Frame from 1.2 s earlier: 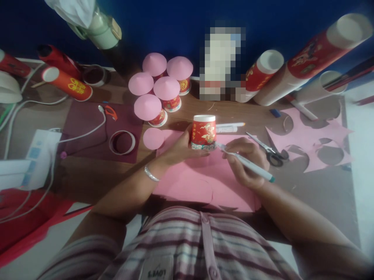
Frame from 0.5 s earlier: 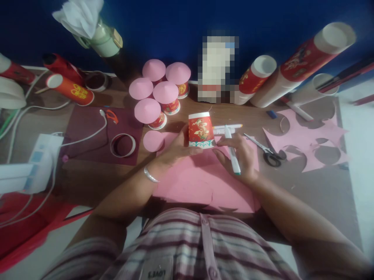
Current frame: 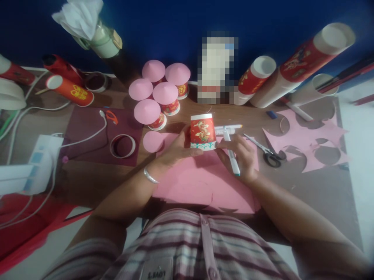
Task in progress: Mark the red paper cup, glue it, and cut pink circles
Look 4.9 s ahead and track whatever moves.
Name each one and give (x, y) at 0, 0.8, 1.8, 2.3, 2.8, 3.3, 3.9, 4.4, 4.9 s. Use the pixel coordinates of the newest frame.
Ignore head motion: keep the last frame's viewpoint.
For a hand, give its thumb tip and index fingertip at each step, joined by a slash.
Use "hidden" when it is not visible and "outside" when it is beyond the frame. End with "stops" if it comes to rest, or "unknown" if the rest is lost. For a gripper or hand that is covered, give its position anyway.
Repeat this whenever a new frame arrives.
white marker with green end: (231, 155) (229, 161) (235, 166) (231, 170) (230, 168) stops
left hand: (204, 152)/(202, 122) (210, 152)/(203, 129) (212, 152)/(202, 129) (212, 153)/(200, 131) (213, 152)/(201, 130) (211, 152)/(200, 131) (213, 152)/(201, 131) stops
right hand: (218, 149)/(215, 147) (216, 158)/(211, 148) (218, 158)/(220, 159) (216, 159)/(217, 161) (215, 158)/(216, 159) (216, 158)/(216, 160) (216, 160)/(217, 161) (215, 159)/(216, 159) (216, 158)/(217, 157)

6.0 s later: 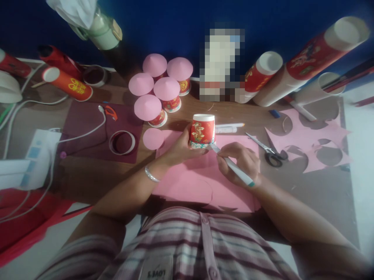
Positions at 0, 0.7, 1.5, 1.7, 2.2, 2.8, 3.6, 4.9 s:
white marker with green end: (232, 165) (233, 167) (234, 169) (235, 167) (237, 164) (236, 167) (237, 172) (234, 169)
left hand: (214, 150)/(203, 128) (212, 150)/(203, 126) (212, 150)/(202, 128) (213, 150)/(202, 129) (212, 150)/(203, 128) (212, 150)/(203, 128) (212, 154)/(203, 128) (212, 157)/(202, 127)
right hand: (218, 156)/(219, 156) (218, 157)/(219, 158) (218, 158)/(218, 160) (220, 158)/(220, 160) (221, 156)/(222, 159) (221, 157)/(221, 159) (222, 161)/(223, 164) (218, 162)/(218, 164)

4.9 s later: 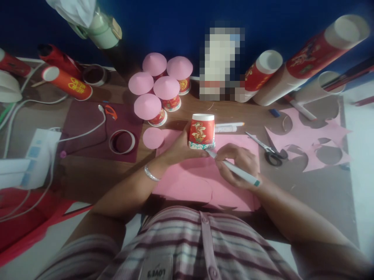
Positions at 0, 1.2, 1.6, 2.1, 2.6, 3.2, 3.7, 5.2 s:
white marker with green end: (234, 168) (238, 166) (236, 165) (239, 167) (237, 165) (243, 161) (245, 153) (236, 168)
left hand: (212, 156)/(202, 126) (212, 154)/(204, 125) (212, 154)/(203, 125) (212, 154)/(204, 126) (211, 154)/(204, 127) (207, 149)/(201, 120) stops
right hand: (218, 161)/(218, 162) (222, 158)/(222, 159) (221, 157)/(220, 158) (223, 158)/(223, 159) (222, 156)/(222, 157) (226, 154)/(229, 152) (229, 150)/(232, 144) (218, 161)/(219, 158)

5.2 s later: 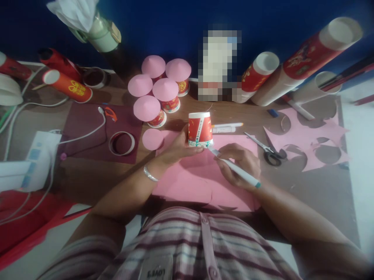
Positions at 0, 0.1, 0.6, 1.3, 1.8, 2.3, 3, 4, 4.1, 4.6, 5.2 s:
left hand: (205, 149)/(203, 128) (205, 149)/(203, 128) (201, 149)/(203, 124) (206, 152)/(208, 128) (207, 152)/(208, 134) (208, 152)/(207, 135) stops

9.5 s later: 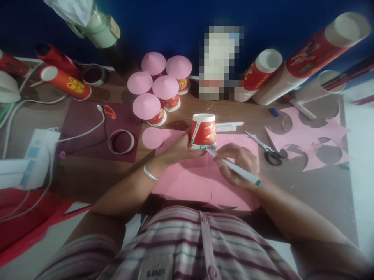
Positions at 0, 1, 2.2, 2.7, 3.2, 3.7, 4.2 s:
white marker with green end: (234, 167) (235, 167) (245, 158) (239, 159) (240, 165) (237, 164) (235, 165)
left hand: (214, 151)/(209, 139) (210, 150)/(210, 137) (207, 148)/(210, 129) (209, 148)/(211, 131) (204, 147)/(203, 124) (206, 149)/(207, 126) (205, 150)/(206, 127)
right hand: (218, 160)/(217, 160) (219, 158)/(220, 159) (227, 154)/(230, 147) (223, 156)/(225, 149) (221, 157)/(220, 156) stops

